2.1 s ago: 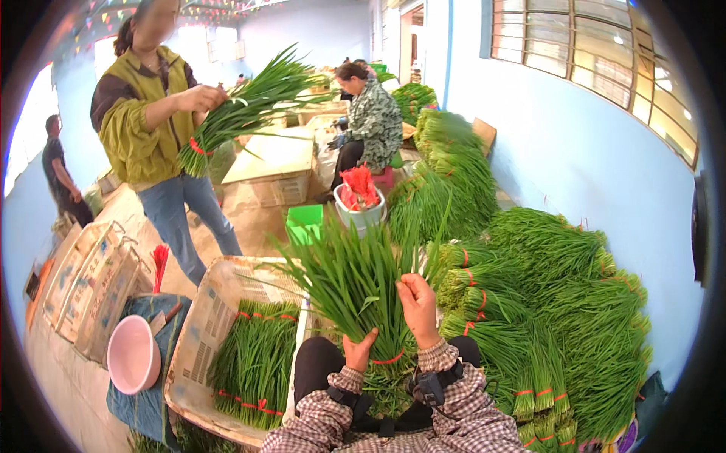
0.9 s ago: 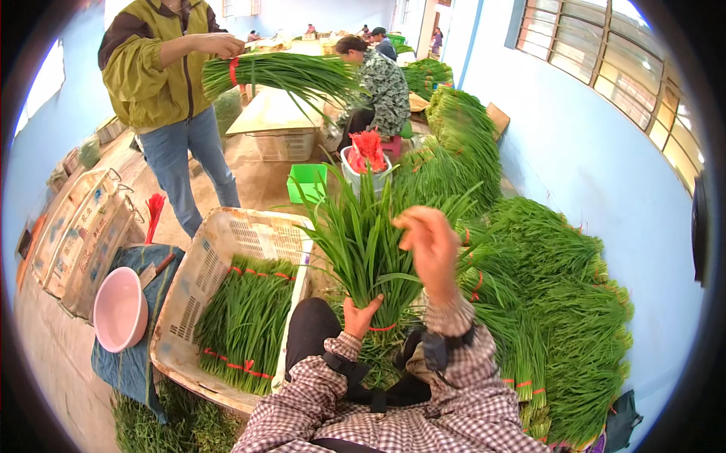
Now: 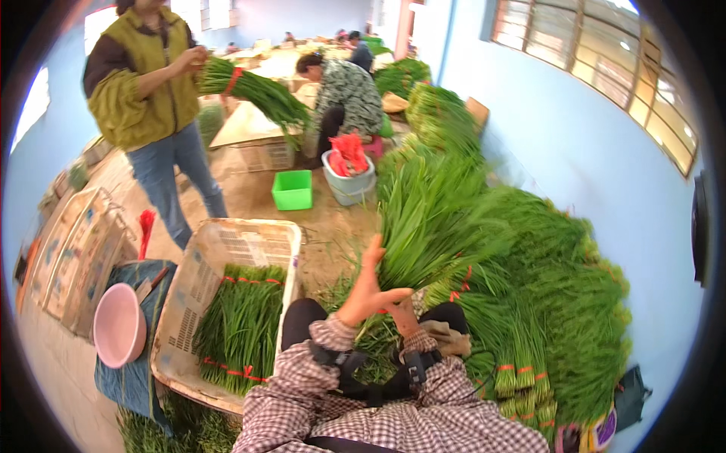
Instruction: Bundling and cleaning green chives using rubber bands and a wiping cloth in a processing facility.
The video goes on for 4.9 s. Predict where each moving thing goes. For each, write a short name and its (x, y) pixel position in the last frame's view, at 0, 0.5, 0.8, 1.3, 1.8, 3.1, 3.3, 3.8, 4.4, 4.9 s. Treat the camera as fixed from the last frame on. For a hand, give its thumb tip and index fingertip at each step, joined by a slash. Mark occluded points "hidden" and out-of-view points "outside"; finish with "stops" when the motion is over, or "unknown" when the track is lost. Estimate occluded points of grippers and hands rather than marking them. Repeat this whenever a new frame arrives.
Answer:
green chive bundle with red band: (417, 243) (393, 274) (379, 274) (374, 272) (372, 278) (381, 257) (378, 261) (386, 253) (385, 251) (360, 268)
left hand: (404, 286)/(374, 233) (370, 291)/(367, 275) (369, 287)/(367, 276) (363, 289)/(358, 278) (365, 288)/(355, 280) (388, 285)/(366, 267) (378, 287)/(359, 273) (389, 283)/(365, 266) (388, 286)/(367, 267) (341, 256)/(350, 258)
right hand: (379, 294)/(391, 273) (395, 314)/(383, 301) (385, 318)/(381, 299) (393, 253)/(396, 247) (426, 261)/(427, 253) (375, 269)/(380, 265) (365, 272)/(364, 270) (371, 266)/(376, 262) (375, 263)/(369, 264) (410, 291)/(406, 254)

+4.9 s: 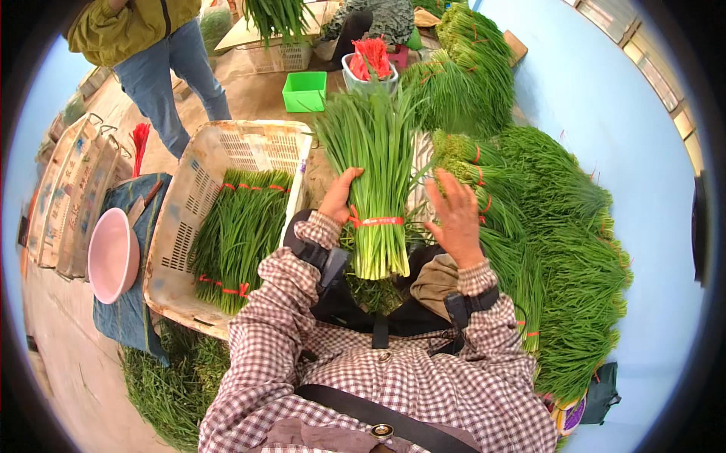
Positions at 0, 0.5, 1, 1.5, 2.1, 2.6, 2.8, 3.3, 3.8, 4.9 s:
green chive bundle with red band: (377, 181) (404, 184) (382, 203) (322, 184) (290, 234) (246, 224) (269, 254) (333, 254) (338, 254) (340, 267)
beige wiping cloth: (434, 283) (434, 283) (434, 283) (434, 283) (434, 283) (514, 283) (631, 283) (468, 350) (464, 349) (451, 273)
left hand: (356, 166)/(367, 169) (362, 172)/(351, 148) (386, 202)/(380, 152) (306, 222)/(325, 133) (281, 261)/(279, 203) (228, 254)/(227, 188) (257, 286)/(262, 218) (331, 280)/(336, 227) (336, 277)/(346, 227) (348, 288)/(359, 247)
right hand: (430, 216)/(435, 174) (404, 187)/(416, 147) (403, 219)/(396, 176) (416, 139)/(409, 125) (503, 265)/(501, 264) (488, 247)/(491, 246) (553, 241)/(546, 232) (451, 324)/(448, 336) (441, 371)/(440, 340) (399, 237)/(396, 228)

